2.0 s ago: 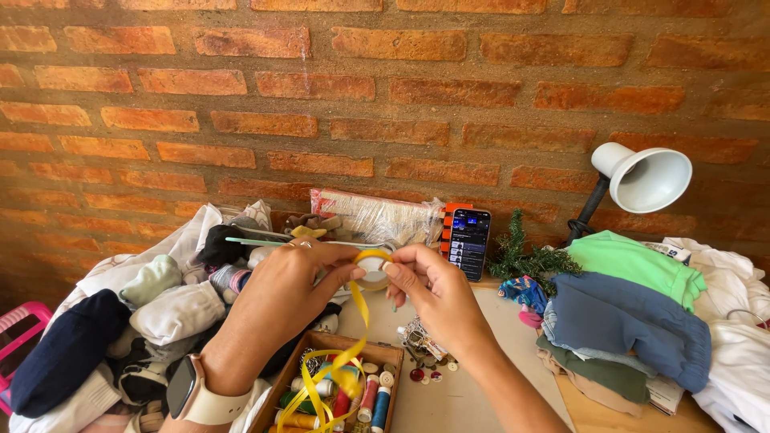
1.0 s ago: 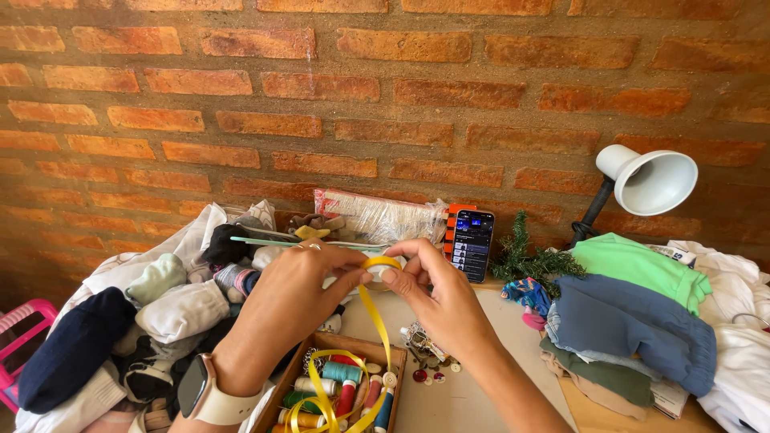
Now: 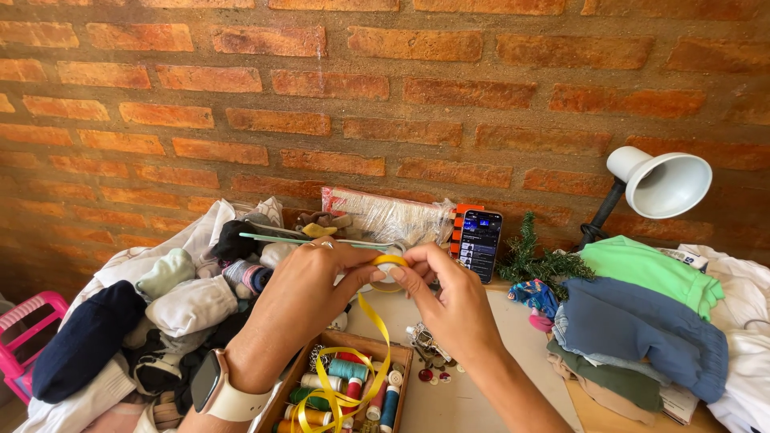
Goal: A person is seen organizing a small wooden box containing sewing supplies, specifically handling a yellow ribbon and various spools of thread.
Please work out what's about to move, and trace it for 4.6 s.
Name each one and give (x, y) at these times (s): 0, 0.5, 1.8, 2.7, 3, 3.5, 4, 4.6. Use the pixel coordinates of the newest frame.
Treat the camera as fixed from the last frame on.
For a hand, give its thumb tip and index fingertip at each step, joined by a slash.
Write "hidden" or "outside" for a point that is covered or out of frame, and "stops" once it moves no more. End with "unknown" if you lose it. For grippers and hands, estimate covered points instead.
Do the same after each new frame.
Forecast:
yellow ribbon: (387, 260) (383, 265) (421, 399) (422, 398) (422, 406) (422, 403) (431, 407) (423, 412)
left hand: (379, 269)/(382, 263) (379, 283)/(367, 286) (408, 401)/(415, 383) (408, 410)/(412, 389) (400, 407)/(417, 392) (411, 412)/(417, 394) (413, 415)/(416, 395) (414, 420)/(424, 394)
right hand: (395, 272)/(402, 272) (390, 276)/(394, 265) (424, 412)/(421, 409) (445, 399)/(424, 419) (436, 407)/(417, 417) (444, 400)/(418, 420) (451, 395)/(440, 431) (434, 406)/(439, 429)

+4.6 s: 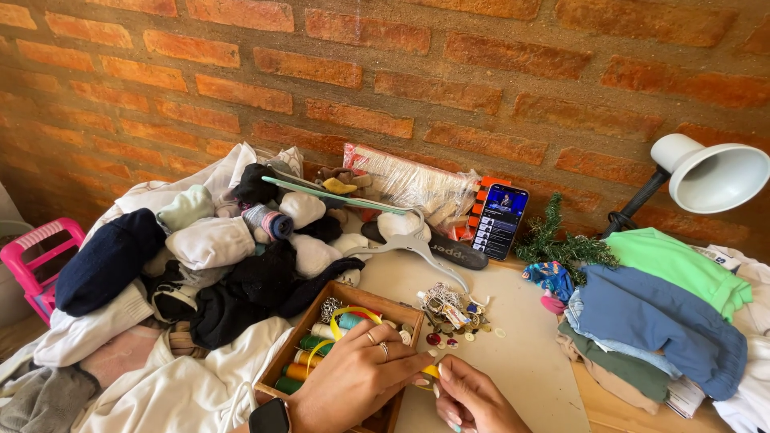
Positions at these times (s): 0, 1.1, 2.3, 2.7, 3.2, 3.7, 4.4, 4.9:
left hand: (424, 377)/(435, 354) (420, 371)/(429, 357) (430, 380)/(431, 361) (435, 393)/(440, 359) (431, 387)/(437, 363) (421, 356)/(416, 353) (424, 366)/(434, 344) (419, 372)/(428, 363)
right hand: (440, 368)/(443, 390) (443, 371)/(425, 375) (448, 368)/(441, 393) (446, 369)/(429, 391) (439, 382)/(430, 394) (461, 355)/(447, 397) (441, 370)/(441, 396) (438, 374)/(436, 397)

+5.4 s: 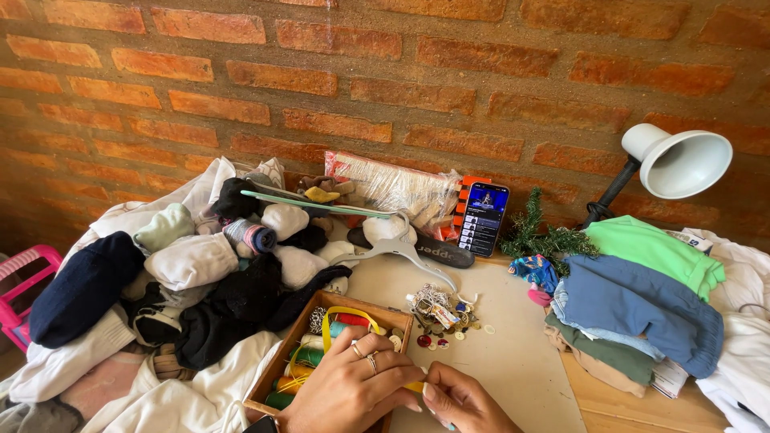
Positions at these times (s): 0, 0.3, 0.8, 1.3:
left hand: (421, 398)/(422, 373) (410, 386)/(420, 377) stops
right hand: (425, 386)/(436, 403) (428, 384)/(434, 404) (444, 376)/(437, 406) (428, 381)/(432, 401)

